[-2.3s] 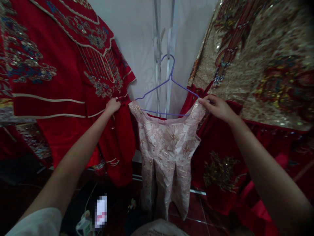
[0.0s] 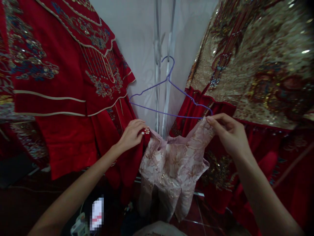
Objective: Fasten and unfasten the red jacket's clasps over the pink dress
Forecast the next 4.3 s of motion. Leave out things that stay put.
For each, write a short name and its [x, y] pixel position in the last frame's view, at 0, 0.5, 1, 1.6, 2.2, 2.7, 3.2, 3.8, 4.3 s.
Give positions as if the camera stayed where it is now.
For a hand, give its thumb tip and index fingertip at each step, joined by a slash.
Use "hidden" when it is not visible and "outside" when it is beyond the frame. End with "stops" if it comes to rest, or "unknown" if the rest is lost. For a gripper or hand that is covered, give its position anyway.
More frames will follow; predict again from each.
red jacket with pearl clasps: [132, 161] [155, 150] [153, 152] [155, 155] [156, 156] [161, 151] [126, 143] [129, 142] [132, 139]
pink brocade dress: [172, 167] [189, 166] [189, 167] [189, 167] [190, 166] [185, 164] [171, 151] [172, 147] [175, 148]
purple wire hanger: [168, 85] [168, 85] [168, 85] [168, 85] [168, 85] [171, 83] [172, 82] stops
left hand: [141, 132]/[148, 130] [172, 119]/[176, 119] [162, 126]/[170, 126] [165, 127]/[173, 128] [163, 127]/[171, 127] [172, 124]/[180, 123] [128, 108]/[128, 109] [127, 112]/[127, 111] [132, 107]/[133, 106]
right hand: [208, 119]/[207, 121] [225, 116]/[224, 116] [227, 108]/[228, 110] [217, 98]/[216, 100] [230, 99]/[230, 99] [203, 93]/[201, 95] [203, 89]/[205, 93] stops

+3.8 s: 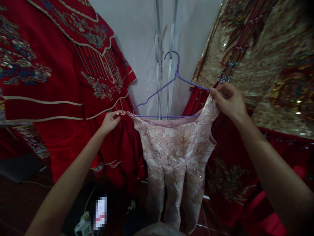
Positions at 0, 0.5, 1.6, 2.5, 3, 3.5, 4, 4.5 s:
red jacket with pearl clasps: [129, 147] [132, 145] [130, 130] [130, 132] [145, 113] [165, 112] [172, 104] [171, 107]
pink brocade dress: [175, 157] [178, 158] [170, 157] [170, 160] [169, 162] [168, 159] [168, 157] [168, 157]
purple wire hanger: [177, 82] [177, 81] [173, 80] [170, 80] stops
left hand: [126, 116]/[127, 114] [131, 110]/[132, 108] [141, 91]/[145, 92] [145, 97]/[147, 99] [141, 95]/[140, 100] [142, 96]/[143, 101] [126, 90]/[128, 93] [135, 108]/[133, 104]
right hand: [211, 90]/[214, 94] [211, 90]/[214, 94] [214, 90]/[211, 102] [160, 126]/[156, 125] unknown

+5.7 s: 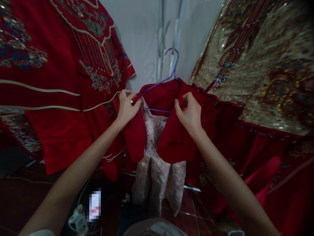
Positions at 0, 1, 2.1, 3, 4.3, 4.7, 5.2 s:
left hand: [140, 99]/[138, 101] [164, 117]/[163, 114] [168, 120]/[168, 119] [163, 122]/[168, 116] [151, 128]/[149, 123] [150, 127]/[150, 124] [149, 144]/[148, 139]
right hand: [177, 102]/[180, 101] [170, 119]/[170, 113] [171, 116]/[170, 111] [176, 131]/[176, 120] [154, 126]/[151, 123] [154, 124]/[151, 122] [163, 138]/[162, 134]

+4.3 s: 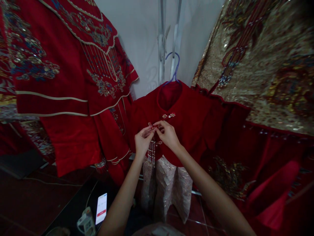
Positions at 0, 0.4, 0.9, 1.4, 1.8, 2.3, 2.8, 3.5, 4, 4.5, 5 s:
left hand: [154, 131]/[152, 127] [153, 130]/[153, 127] [153, 147]/[151, 142] [159, 154]/[157, 144] [159, 151]/[157, 146] [157, 149]/[157, 146] [159, 150]/[156, 145] [158, 149]/[158, 146] [156, 150]/[156, 145] [157, 150]/[157, 147] [157, 150]/[156, 149]
right hand: [157, 129]/[154, 126] [158, 127]/[154, 125] [166, 141]/[165, 137] [164, 145]/[166, 145] [162, 146]/[163, 145] [162, 146]/[161, 145] [162, 145]/[161, 145] [161, 145]/[160, 145] [166, 145]/[166, 142] [161, 146]/[162, 145] [161, 147]/[161, 146]

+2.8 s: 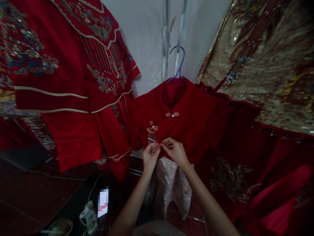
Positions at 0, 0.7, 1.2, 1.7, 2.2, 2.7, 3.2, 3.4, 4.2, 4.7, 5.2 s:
red jacket with pearl clasps: [177, 123] [176, 124] [176, 124] [176, 124] [176, 124] [177, 123] [176, 124] [177, 124] [178, 125] [177, 120] [166, 103]
left hand: [160, 149]/[158, 144] [159, 148]/[159, 145] [157, 149]/[158, 144] [158, 149]/[158, 147] [158, 149]/[157, 148] [157, 144]/[156, 140] [154, 129]/[154, 127] [156, 126]/[157, 127] [172, 116]/[173, 116] [148, 105]/[148, 93] [138, 92]/[138, 92]
right hand: [163, 145]/[162, 144] [163, 144]/[161, 144] [168, 144]/[167, 142] [162, 145]/[163, 144] [162, 146]/[163, 146] [164, 150]/[165, 148] [165, 158]/[165, 155] [166, 158]/[166, 155] [176, 151]/[175, 149] [172, 106]/[191, 100] [215, 88]/[212, 103]

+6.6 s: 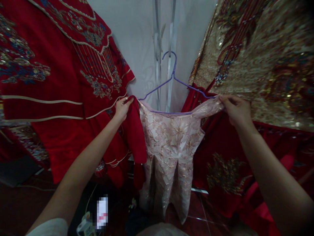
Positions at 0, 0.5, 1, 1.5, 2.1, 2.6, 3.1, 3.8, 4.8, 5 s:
red jacket with pearl clasps: [135, 134] [128, 152] [161, 158] [165, 155] [163, 161] [157, 154] [121, 148] [138, 136] [130, 133] [131, 134]
pink brocade dress: [168, 154] [168, 167] [209, 178] [213, 177] [208, 171] [197, 169] [172, 161] [178, 157] [173, 158] [172, 160]
left hand: [134, 99]/[134, 99] [135, 122]/[135, 122] [171, 117]/[177, 117] [168, 127]/[173, 127] [173, 128]/[179, 128] [157, 118]/[163, 116] [125, 113]/[125, 112] [146, 98]/[146, 98] [147, 91]/[148, 92] [148, 94]/[149, 96]
right hand: [220, 98]/[219, 98] [231, 127]/[230, 125] [260, 102]/[256, 103] [263, 101]/[262, 100] [235, 92]/[233, 92] [211, 91]/[210, 92] [208, 92]/[210, 95] [208, 92]/[212, 96] [216, 88]/[209, 102] [182, 104]/[181, 114]

